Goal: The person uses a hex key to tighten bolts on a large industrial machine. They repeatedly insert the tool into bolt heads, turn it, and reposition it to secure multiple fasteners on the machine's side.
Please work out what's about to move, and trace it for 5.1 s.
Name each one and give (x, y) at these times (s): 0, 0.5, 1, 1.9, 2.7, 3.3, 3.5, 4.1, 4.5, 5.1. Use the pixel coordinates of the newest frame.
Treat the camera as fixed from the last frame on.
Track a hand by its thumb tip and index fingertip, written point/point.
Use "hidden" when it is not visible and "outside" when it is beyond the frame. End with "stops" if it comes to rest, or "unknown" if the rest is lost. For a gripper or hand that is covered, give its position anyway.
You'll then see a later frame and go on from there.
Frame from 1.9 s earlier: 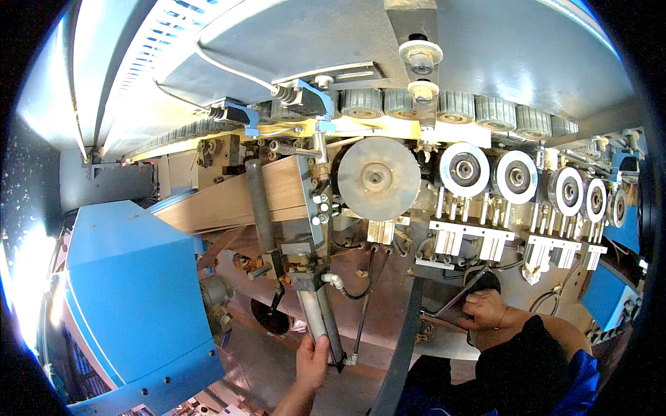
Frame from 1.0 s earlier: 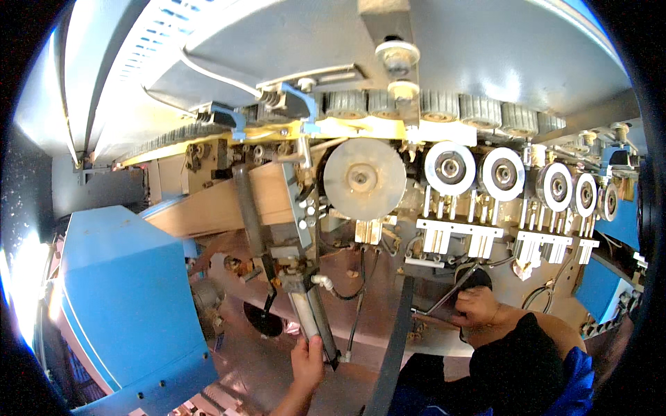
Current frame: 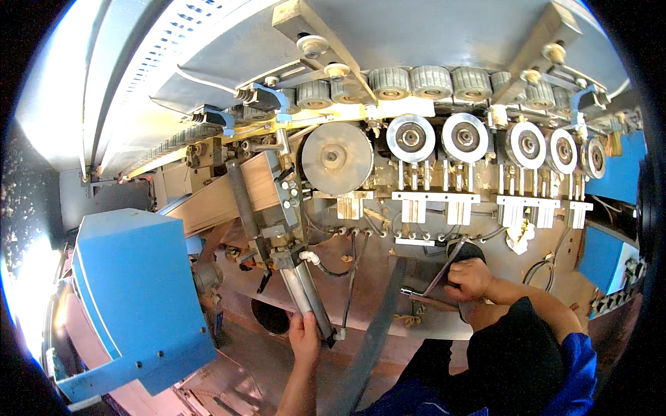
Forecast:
long silver bolt: hidden hidden hidden hidden hidden hidden hidden (281, 230) (269, 329) outside
left hand: (308, 315)/(311, 309) (353, 371)/(344, 364) (360, 380)/(356, 375) (370, 369)/(363, 360) (283, 249)/(265, 240) (291, 195)/(282, 191) (289, 194)/(282, 192) (260, 241)/(262, 239) (254, 350)/(252, 340) outside
right hand: (447, 292)/(456, 282) (445, 287)/(455, 278) (510, 294)/(513, 286) (592, 319)/(593, 310) (466, 291)/(472, 284) (467, 291)/(472, 284) (467, 292)/(472, 284) (468, 291)/(474, 282) (468, 288)/(473, 279) (434, 414)/(426, 400)

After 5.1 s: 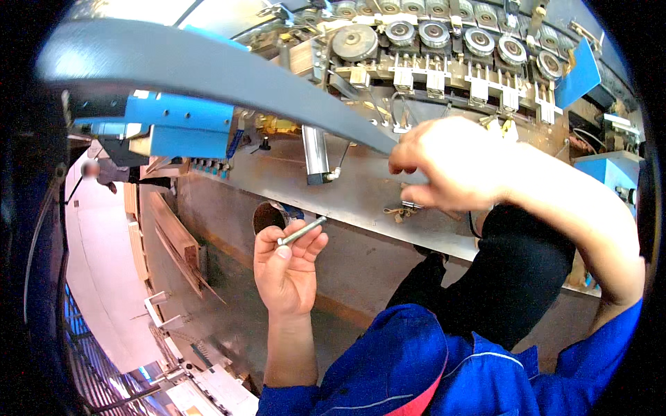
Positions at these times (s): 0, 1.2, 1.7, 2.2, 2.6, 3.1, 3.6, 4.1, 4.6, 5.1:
long silver bolt: (302, 231) (285, 292) (277, 283) (235, 286) (230, 288) (225, 289) (322, 245) hidden hidden hidden
left hand: (285, 250)/(279, 235) (285, 312)/(286, 303) (280, 297)/(271, 295) (226, 290)/(226, 287) (226, 293)/(232, 296) (222, 286)/(222, 284) (311, 247)/(310, 245) (394, 220)/(388, 207) (335, 280)/(335, 274) (355, 279)/(354, 272)
right hand: (415, 196)/(404, 172) (288, 289)/(285, 282) (276, 285)/(273, 278) (347, 278)/(347, 272) (334, 283)/(334, 275) (331, 284)/(331, 276) (343, 303)/(344, 294) (364, 320)/(360, 309) (339, 287)/(335, 276) (414, 317)/(410, 297)

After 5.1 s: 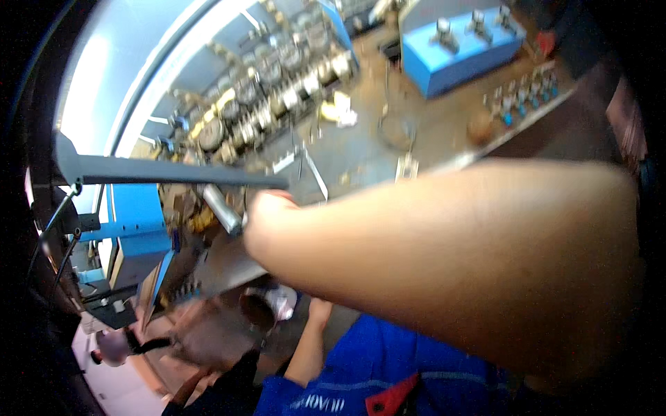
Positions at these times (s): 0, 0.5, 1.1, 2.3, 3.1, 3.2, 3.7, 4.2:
left hand: (330, 296)/(327, 293) (364, 335)/(359, 335) (400, 319)/(390, 313) (458, 338)/(454, 332) (497, 327)/(496, 323) (503, 326)/(501, 322) (549, 302)/(547, 300) (610, 178)/(605, 170)
right hand: (325, 251)/(319, 245) (498, 248)/(499, 246) (509, 278)/(508, 276) (532, 289)/(531, 292) (561, 283)/(556, 284) (574, 282)/(568, 283) (588, 216)/(585, 216) unknown

